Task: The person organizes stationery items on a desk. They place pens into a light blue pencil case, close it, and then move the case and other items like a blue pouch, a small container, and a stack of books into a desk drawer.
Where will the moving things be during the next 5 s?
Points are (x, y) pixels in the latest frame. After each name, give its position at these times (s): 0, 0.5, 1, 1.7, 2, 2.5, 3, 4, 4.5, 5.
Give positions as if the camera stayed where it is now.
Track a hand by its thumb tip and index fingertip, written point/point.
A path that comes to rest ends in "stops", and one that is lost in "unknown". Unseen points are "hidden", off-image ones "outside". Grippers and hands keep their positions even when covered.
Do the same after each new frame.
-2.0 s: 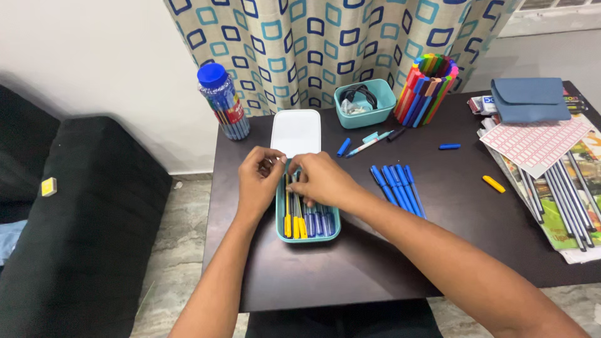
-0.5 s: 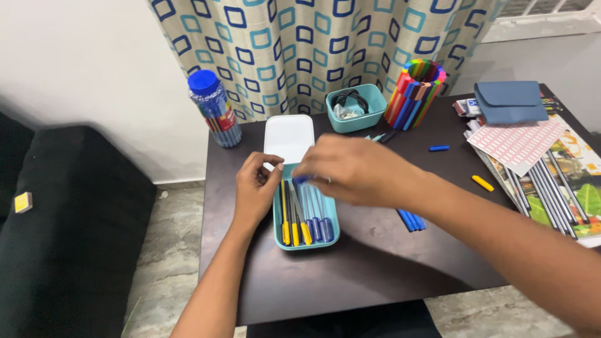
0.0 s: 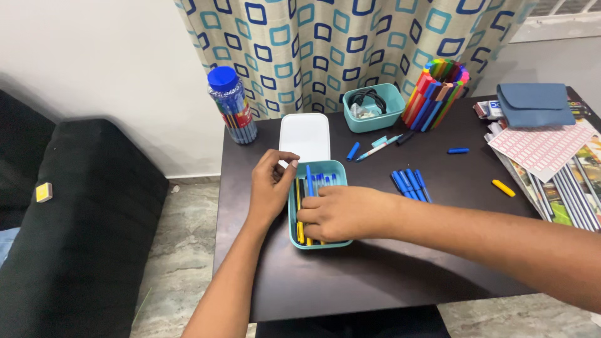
blue pen: (311, 191) (313, 218) stops
blue pen: (400, 186) (400, 186) (413, 202) (397, 152) (337, 138) (316, 205) (314, 215) stops
blue pen: (408, 187) (408, 187) (408, 187) (408, 187) (408, 187) (408, 187) (408, 187) (406, 156) (325, 193) (320, 214)
left hand: (295, 164)/(297, 160) (305, 158)/(304, 152) (393, 188)/(407, 180) (362, 155)/(363, 143) (326, 174)/(322, 143) (315, 212)/(307, 203) (324, 195)/(317, 188) (362, 164)/(362, 155) (322, 213)/(316, 188) (300, 190)/(295, 180)
right hand: (327, 233)/(319, 230) (356, 215)/(340, 212) (410, 210)/(424, 206) (404, 157)/(402, 149) (344, 120)/(343, 107) (308, 171)/(310, 163) (328, 171)/(328, 159) (401, 157)/(398, 150) (318, 173)/(318, 157) (321, 182)/(318, 169)

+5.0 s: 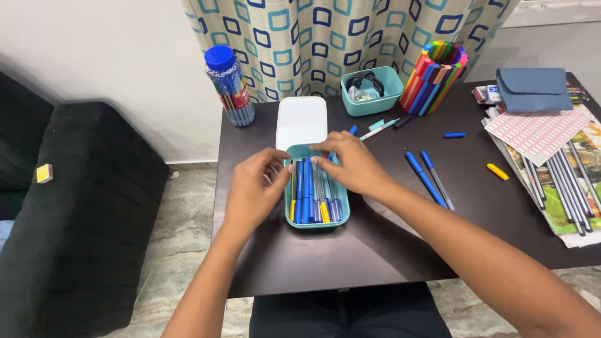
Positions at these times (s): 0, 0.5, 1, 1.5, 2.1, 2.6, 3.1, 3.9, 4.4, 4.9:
blue pen: (425, 179) (427, 176) (366, 144) (312, 192) stops
gray pen with blue cap: (437, 180) (437, 180) (437, 180) (437, 180) (437, 180) (409, 156) (323, 175) (322, 189) stops
blue pen cap: (454, 135) (454, 135) (454, 135) (454, 135) (454, 135) (454, 135) (454, 135) (454, 132) (471, 150) (488, 169)
yellow pen cap: (497, 171) (497, 171) (497, 171) (497, 171) (497, 171) (497, 171) (497, 171) (497, 171) (497, 171) (478, 167)
left hand: (291, 168)/(287, 158) (294, 118)/(291, 113) (288, 124)/(287, 119) stops
right hand: (313, 163)/(312, 150) (414, 160)/(429, 159) (370, 158)/(369, 145) (323, 198)/(319, 193) (415, 141)/(420, 137) (404, 164)/(408, 155) (335, 198)/(331, 197) (452, 138)/(451, 130) (490, 142)/(488, 139) (478, 176)/(478, 162)

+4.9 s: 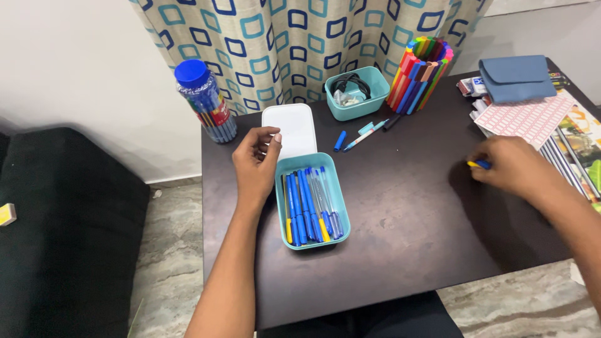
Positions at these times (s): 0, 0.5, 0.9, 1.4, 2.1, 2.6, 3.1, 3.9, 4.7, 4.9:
blue pen cap: (483, 164) (303, 175) (295, 186) (285, 199) stops
yellow pen cap: (473, 164) (291, 181) (280, 185) (283, 177) stops
blue pen cap: (340, 141) (340, 141) (340, 141) (341, 140) (342, 139) (342, 124) (296, 187) hidden hidden (288, 209)
dark navy pen cap: (392, 122) (392, 122) (392, 122) (392, 122) (390, 127) (401, 130) (383, 129) (352, 172) (309, 204) (309, 204)
left hand: (279, 137)/(278, 133) (275, 134)/(274, 131) (272, 135)/(272, 131) (276, 133)/(274, 128) (340, 141)/(336, 125) (342, 133)/(334, 123) (298, 193)/(295, 181) (359, 192)/(361, 147) (302, 217)/(296, 179) (298, 160)/(289, 144)
right hand: (472, 173)/(471, 158) (301, 186)/(290, 180) (300, 183)/(288, 181) (330, 149)/(323, 141) (393, 136)/(390, 124) (392, 138)/(396, 127) (385, 136)/(381, 117) (352, 170)/(346, 151) (387, 126)/(384, 117) (388, 131)/(385, 122)

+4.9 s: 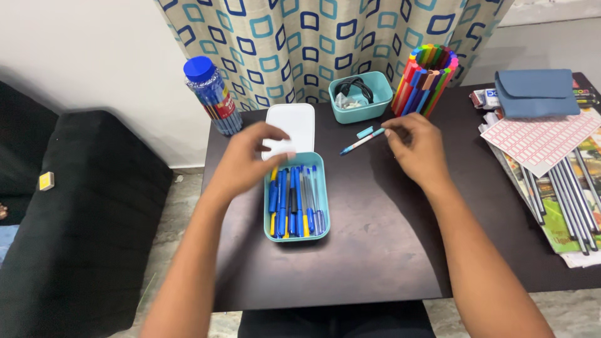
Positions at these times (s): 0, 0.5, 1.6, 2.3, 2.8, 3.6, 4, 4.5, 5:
light blue pencil case: (296, 197) (296, 197) (296, 197) (296, 197) (296, 197) (296, 197) (296, 197) (297, 196) (290, 175)
white lid: (291, 128) (291, 128) (291, 128) (291, 128) (289, 126) (291, 171) (299, 186) (299, 195) (292, 174)
white and teal pen: (363, 141) (362, 146) (304, 190) (304, 190) (304, 190) hidden hidden hidden hidden
teal pen cap: (364, 132) (364, 132) (362, 135) (312, 198) (323, 188) hidden hidden hidden hidden
left hand: (291, 155)/(285, 139) (283, 126)/(279, 118) (287, 126)/(285, 118) (278, 127)/(275, 120) (277, 132)/(270, 120) (270, 140)/(278, 116) (295, 151)/(287, 145) (300, 177)/(285, 159) (288, 140)/(278, 139)
right hand: (387, 133)/(385, 123) (368, 148)/(365, 143) (353, 137)/(354, 130) (312, 193)/(302, 187) (312, 124)/(312, 125) (303, 142)/(303, 130) (301, 145)/(296, 139) (296, 150)/(293, 147) (309, 132)/(311, 137)

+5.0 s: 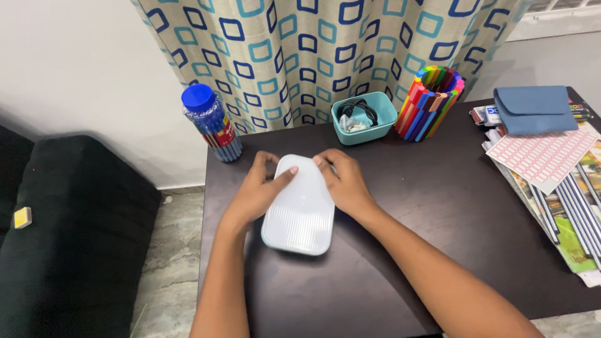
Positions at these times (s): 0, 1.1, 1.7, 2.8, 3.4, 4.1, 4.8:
light blue pencil case: (300, 209) (309, 134) (317, 157) (302, 164) stops
white lid: (300, 205) (309, 130) (317, 152) (301, 156) (304, 163) stops
small teal container with cables: (363, 117) (363, 117) (363, 117) (372, 119) (310, 139) stops
left hand: (294, 169)/(282, 167) (283, 146)/(287, 138) (284, 147)/(285, 138) (296, 171)/(267, 140) (317, 186)/(270, 125) (449, 228)/(460, 218) (502, 210)/(512, 203)
right hand: (316, 159)/(317, 163) (336, 144)/(325, 141) (360, 132)/(341, 139) (369, 136)/(371, 130) (323, 159)/(323, 138) (535, 218)/(556, 211) (516, 220)/(528, 218)

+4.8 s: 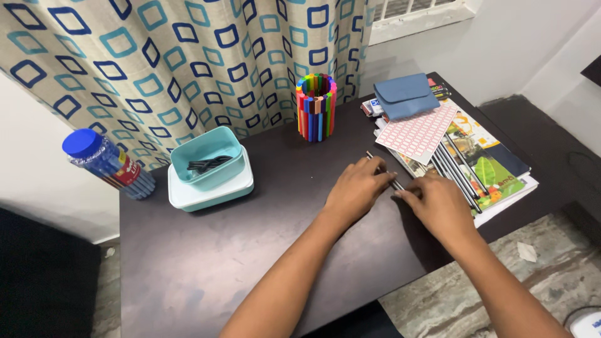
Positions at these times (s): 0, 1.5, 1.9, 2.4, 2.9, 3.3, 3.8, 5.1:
blue pouch: (406, 96) (406, 96) (404, 96) (403, 100) (342, 159) (296, 186) (299, 187) (309, 185)
bunch of striped pencils: (443, 175) (388, 189) (394, 188) stops
left hand: (387, 185)/(393, 177) (378, 200)/(378, 179) (392, 186)/(387, 163) (376, 167)/(370, 150) (334, 164)/(320, 149) (298, 193)/(284, 176) (294, 186)/(276, 161) (317, 206)/(305, 182)
right hand: (402, 191)/(411, 187) (402, 156)/(396, 142) (409, 98)/(439, 86) (420, 95)/(428, 95) (361, 150)/(365, 144) (305, 146)/(311, 144) (306, 147)/(308, 147) (332, 160)/(330, 143)

